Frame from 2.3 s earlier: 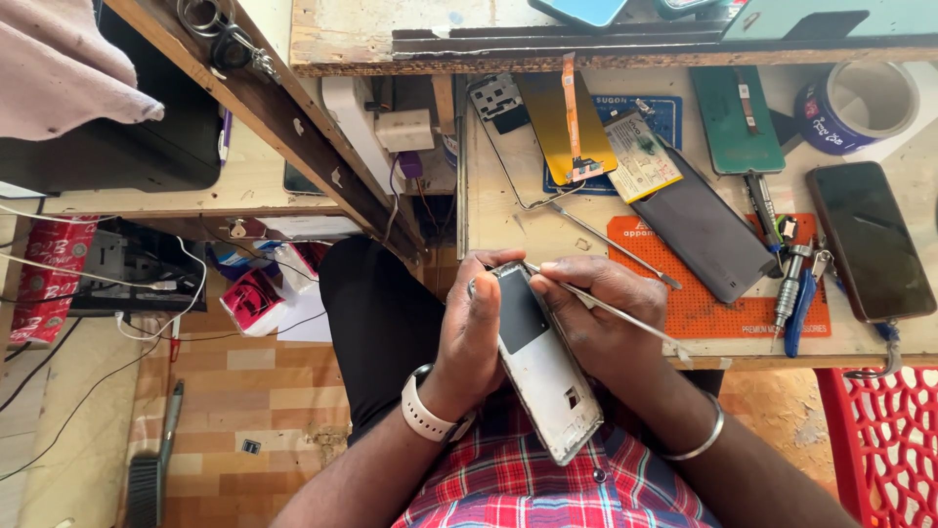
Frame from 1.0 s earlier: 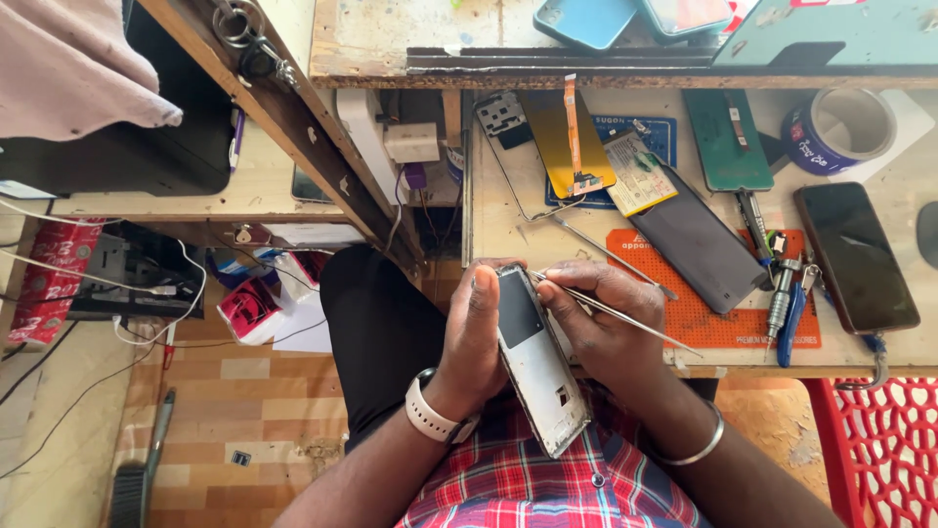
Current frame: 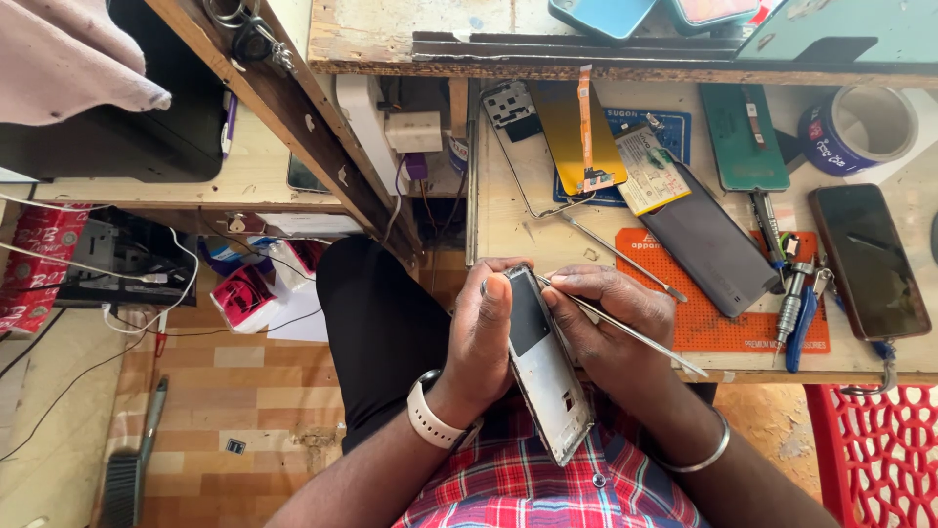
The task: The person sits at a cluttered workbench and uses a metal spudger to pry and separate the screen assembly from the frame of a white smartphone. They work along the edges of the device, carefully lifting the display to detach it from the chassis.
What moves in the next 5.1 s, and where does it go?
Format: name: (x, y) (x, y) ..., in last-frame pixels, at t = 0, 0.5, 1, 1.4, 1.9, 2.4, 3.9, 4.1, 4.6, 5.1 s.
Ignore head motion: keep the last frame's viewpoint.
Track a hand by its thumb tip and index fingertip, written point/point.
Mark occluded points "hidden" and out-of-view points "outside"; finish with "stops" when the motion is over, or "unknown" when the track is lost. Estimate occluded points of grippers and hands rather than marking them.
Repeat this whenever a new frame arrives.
white smartphone frame: (545, 367) (548, 371) (549, 374) (548, 374) (547, 374) (544, 378) (556, 387) (552, 387) (548, 383) (536, 387)
metal tweezers (prying tool): (624, 327) (620, 333) (627, 341) (624, 339) (620, 367) (623, 344) (574, 358) (586, 350) (689, 272) (612, 339)
left hand: (491, 288)/(527, 268) (499, 291)/(531, 273) (489, 286)/(530, 274) (499, 292)/(533, 273) (496, 291)/(533, 275) (494, 293)/(534, 279) (513, 292)/(541, 278) (511, 291)/(541, 277) (498, 284)/(536, 275) (491, 278)/(535, 278)
right hand: (549, 297)/(557, 279) (546, 296)/(555, 278) (552, 306)/(560, 291) (548, 301)/(560, 286) (550, 312)/(558, 296) (551, 312)/(560, 293) (556, 307)/(547, 273) (555, 309)/(551, 273) (592, 253)/(588, 251) (564, 272)/(570, 270)

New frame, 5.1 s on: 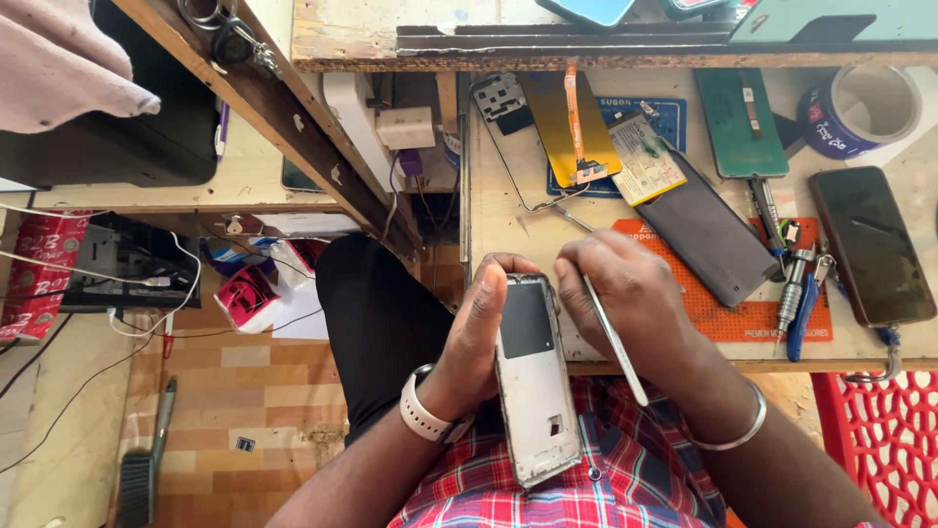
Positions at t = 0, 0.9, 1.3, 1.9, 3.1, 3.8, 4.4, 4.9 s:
white smartphone frame: (535, 380) (544, 395) (536, 379) (538, 411) (543, 399) (541, 399) stops
metal tweezers (prying tool): (610, 330) (596, 356) (675, 315) (649, 393) (639, 372) (638, 367) (644, 375) (639, 379)
left hand: (487, 272)/(532, 271) (530, 300)/(541, 285) (487, 269)/(531, 271) (509, 322)/(537, 311) (494, 303)/(535, 299) (489, 296)/(535, 297) (483, 293)/(534, 296) (480, 289)/(533, 295)
right hand: (560, 264)/(566, 262) (554, 297)/(571, 293) (598, 275)/(595, 267) (579, 359)/(589, 339) (564, 348)/(570, 337) (564, 342)/(570, 329) (568, 349)/(576, 340) (562, 344)/(570, 332)

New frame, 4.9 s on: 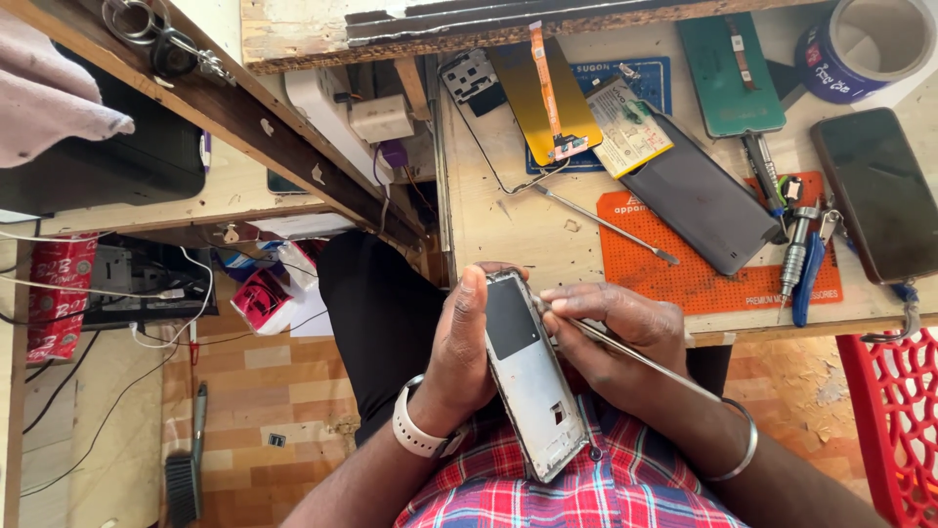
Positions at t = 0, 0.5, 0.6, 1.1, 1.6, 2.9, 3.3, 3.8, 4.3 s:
metal tweezers (prying tool): (633, 353) (638, 340) (633, 338) (633, 341) (629, 342) (619, 325) (589, 364) (631, 303) (618, 308)
left hand: (462, 274)/(521, 275) (454, 268)/(519, 270) (452, 269)/(519, 270) (457, 270)/(518, 269) (459, 270)/(517, 269) (495, 302)/(520, 269) (504, 304)/(521, 268) (452, 278)/(518, 264) (453, 264)/(526, 272)
right hand: (553, 324)/(559, 311) (553, 321)/(560, 309) (552, 320)/(557, 308) (553, 324)/(560, 311) (550, 319)/(557, 305) (540, 300)/(537, 285) (541, 307)/(535, 293) (543, 284)/(554, 269) (567, 272)/(566, 239)

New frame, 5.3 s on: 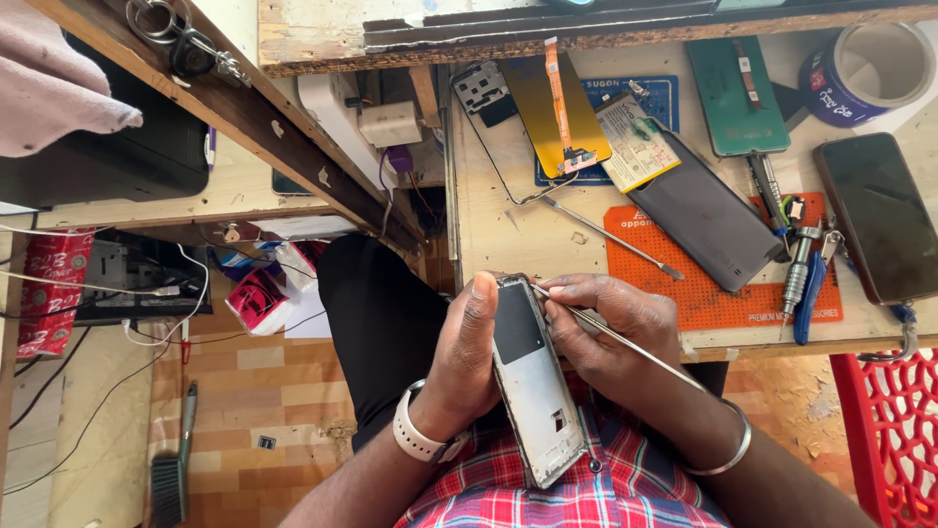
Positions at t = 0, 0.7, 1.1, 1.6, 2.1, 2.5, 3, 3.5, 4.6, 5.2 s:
white smartphone frame: (535, 383) (534, 380) (513, 378) (516, 379) (520, 381) (520, 383) (527, 385) (535, 387) (547, 383) (546, 383)
metal tweezers (prying tool): (620, 339) (690, 302) (658, 292) (638, 257) (560, 266) stops
silver precision screwdriver: (767, 188) (767, 188) (767, 188) (767, 188) (762, 192) (759, 195) (854, 228) (696, 244) (600, 349) (601, 349)
left hand: (474, 281)/(533, 290) (473, 299)/(508, 279) (450, 292)/(494, 286) (464, 290)/(499, 291) (477, 292)/(504, 288) (479, 293)/(506, 288) (481, 292)/(519, 279) (480, 290)/(529, 290) (509, 296)/(548, 310) (502, 291)/(545, 312)
right hand: (548, 312)/(553, 293) (627, 271)/(635, 247) (604, 303)/(635, 254) (590, 301)/(605, 275) (745, 206)/(753, 200) (746, 190)/(767, 166) (861, 200)/(872, 211) (666, 238)/(698, 222) (565, 336)/(581, 315) (564, 334)/(580, 315)

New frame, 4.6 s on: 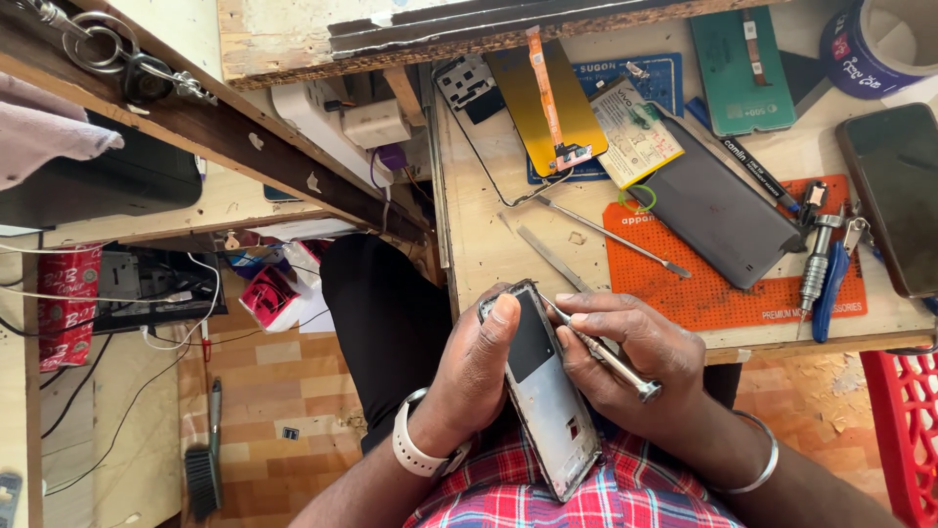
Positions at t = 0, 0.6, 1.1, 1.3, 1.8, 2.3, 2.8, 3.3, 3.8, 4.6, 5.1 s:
white smartphone frame: (547, 390) (546, 390) (544, 394) (541, 392) (546, 394) (541, 390) (539, 391) (504, 394) (497, 391) stops
silver precision screwdriver: (601, 353) (602, 353) (594, 351) (603, 349) (598, 333) (605, 344) (599, 339) (614, 306) (609, 307) (606, 327) (607, 328)
left hand: (503, 303)/(548, 312) (496, 297)/(545, 313) (482, 291)/(547, 316) (478, 293)/(549, 312) (483, 296)/(549, 314) (472, 290)/(545, 311) (465, 287)/(547, 311) (438, 268)/(548, 318) stops
right hand: (564, 340)/(580, 319) (563, 338)/(579, 318) (558, 336)/(570, 316) (560, 333)/(576, 315) (560, 323)/(574, 305) (563, 332)/(578, 317) (558, 329)/(572, 313) (576, 308)/(585, 292) (570, 311)/(580, 295) (561, 328)/(574, 309) (559, 324)/(573, 310)

